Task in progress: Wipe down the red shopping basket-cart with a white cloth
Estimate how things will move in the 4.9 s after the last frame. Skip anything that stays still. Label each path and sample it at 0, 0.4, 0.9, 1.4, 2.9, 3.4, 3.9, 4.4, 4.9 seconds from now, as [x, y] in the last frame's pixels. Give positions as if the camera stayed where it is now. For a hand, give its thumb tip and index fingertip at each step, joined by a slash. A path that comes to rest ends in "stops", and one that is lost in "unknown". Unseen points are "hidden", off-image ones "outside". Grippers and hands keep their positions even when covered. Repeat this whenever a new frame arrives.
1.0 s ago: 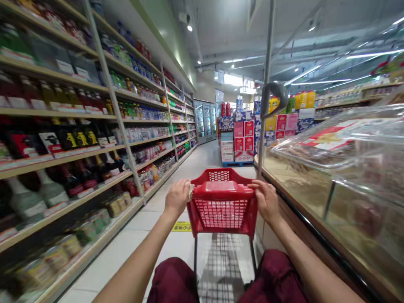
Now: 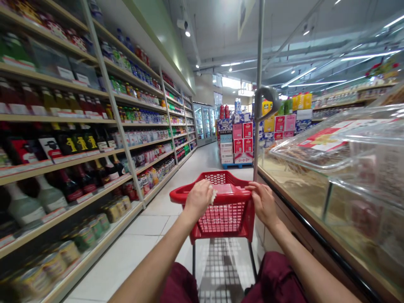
red shopping cart: [221, 210] [220, 211] [215, 210] stops
white cloth: [213, 195] [214, 189] [244, 185] [241, 185] [230, 186] [248, 182] [245, 182] [234, 187] [224, 186]
left hand: [212, 188]/[213, 184] [218, 210]/[211, 182] [212, 208]/[207, 187] [208, 205]/[204, 188] [211, 204]/[208, 187] [207, 202]/[207, 187] [208, 202]/[208, 187] stops
right hand: [254, 192]/[248, 186] [215, 195]/[211, 185] [249, 189]/[241, 185] [247, 188]/[238, 184] [237, 195]/[230, 184] [249, 191]/[243, 180] [246, 191]/[240, 180] [239, 195]/[233, 183] [232, 198]/[225, 187]

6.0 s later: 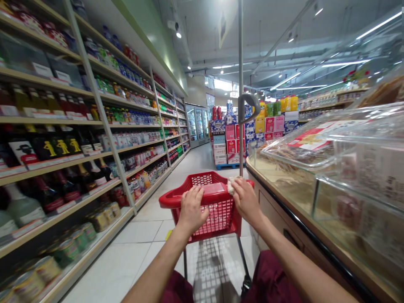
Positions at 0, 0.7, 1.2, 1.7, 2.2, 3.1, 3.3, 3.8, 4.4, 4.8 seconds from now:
white cloth: [231, 186] [223, 187] [232, 185] [234, 185] [219, 187] [231, 180] [217, 189] [221, 195] [250, 182] [239, 194]
left hand: [205, 208]/[205, 189] [204, 207]/[205, 189] [205, 207]/[206, 189] [205, 207]/[206, 189] [207, 207]/[208, 187] [204, 208]/[205, 194] [209, 210]/[208, 195] [214, 207]/[210, 194] [215, 211]/[212, 200] [216, 220]/[213, 202]
right hand: [233, 193]/[226, 183] [229, 196]/[222, 189] [232, 189]/[228, 182] [235, 191]/[229, 183] [226, 196]/[219, 187] [237, 182]/[229, 179] [221, 192]/[214, 189] [228, 202]/[221, 197] [256, 186]/[246, 182] [243, 199]/[236, 191]

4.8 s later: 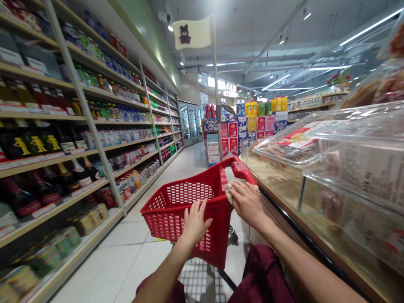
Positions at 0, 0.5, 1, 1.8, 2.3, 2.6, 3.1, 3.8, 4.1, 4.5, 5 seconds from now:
white cloth: [230, 192] [232, 189] [244, 181] [247, 175] [235, 183] [247, 175] [241, 177] [245, 177] [242, 179] [238, 193] [235, 192]
left hand: [208, 219]/[205, 201] [206, 228]/[202, 206] [208, 234]/[207, 209] [204, 235]/[203, 209] [203, 236]/[202, 210] [202, 237]/[202, 211] [199, 238]/[201, 211] stops
right hand: [234, 198]/[227, 189] [236, 194]/[231, 187] [243, 188]/[238, 182] [246, 180]/[243, 176] [238, 185]/[235, 182] [244, 180]/[241, 176] [240, 180]/[237, 179] [246, 181]/[239, 174] [246, 190]/[239, 183] [245, 208]/[239, 196] [246, 212]/[237, 201]

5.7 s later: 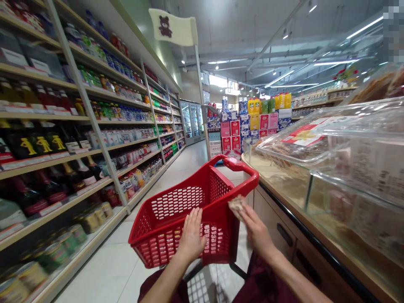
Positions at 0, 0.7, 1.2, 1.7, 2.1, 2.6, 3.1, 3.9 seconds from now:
white cloth: [237, 205] [247, 173] [232, 183] [225, 187] [223, 187] [209, 200] [212, 212] [225, 204]
right hand: [249, 216]/[238, 206] [246, 178]/[243, 175] [235, 187]/[230, 184] [230, 192]/[225, 188] [226, 193]/[221, 190] [213, 206]/[207, 201] [220, 223]/[210, 216] [235, 218]/[225, 209]

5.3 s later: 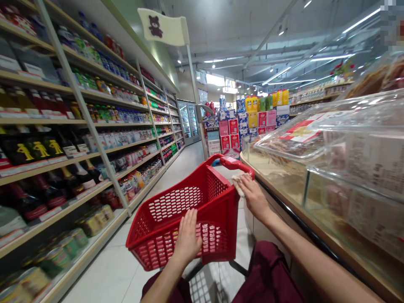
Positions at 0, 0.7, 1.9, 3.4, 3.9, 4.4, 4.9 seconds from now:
white cloth: [239, 183] [230, 194] [226, 185] [231, 208] [221, 205] [204, 201] [199, 213]
left hand: [195, 235]/[196, 210] [194, 235]/[196, 210] [196, 236]/[196, 211] [195, 237]/[196, 211] [195, 237]/[196, 209] [190, 237]/[188, 212] [190, 239]/[191, 213]
right hand: [246, 189]/[236, 180] [240, 203]/[230, 194] [231, 192]/[223, 186] [240, 213]/[230, 205] [229, 212]/[219, 202] [213, 218]/[204, 208] [205, 227]/[196, 219]

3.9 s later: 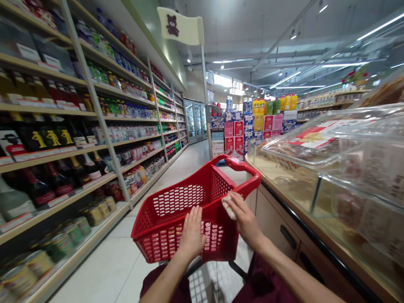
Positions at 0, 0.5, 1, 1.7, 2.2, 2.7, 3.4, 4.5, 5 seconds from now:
red shopping cart: [194, 215] [192, 215] [195, 214] [200, 212] [201, 215] [203, 216] [200, 211] stops
white cloth: [228, 206] [211, 201] [205, 213] [188, 221] [176, 226] [180, 225] [184, 224] [204, 198] [226, 190]
left hand: [199, 236]/[202, 209] [194, 236]/[193, 211] [195, 238]/[196, 212] [173, 243]/[173, 217] [152, 248]/[152, 224] [128, 255]/[140, 228] [167, 242]/[174, 217] [188, 236]/[192, 211] [189, 236]/[191, 212]
right hand: [236, 214]/[226, 203] [220, 219]/[211, 208] [211, 227]/[202, 218] [192, 237]/[184, 228] [179, 244]/[171, 237] unknown

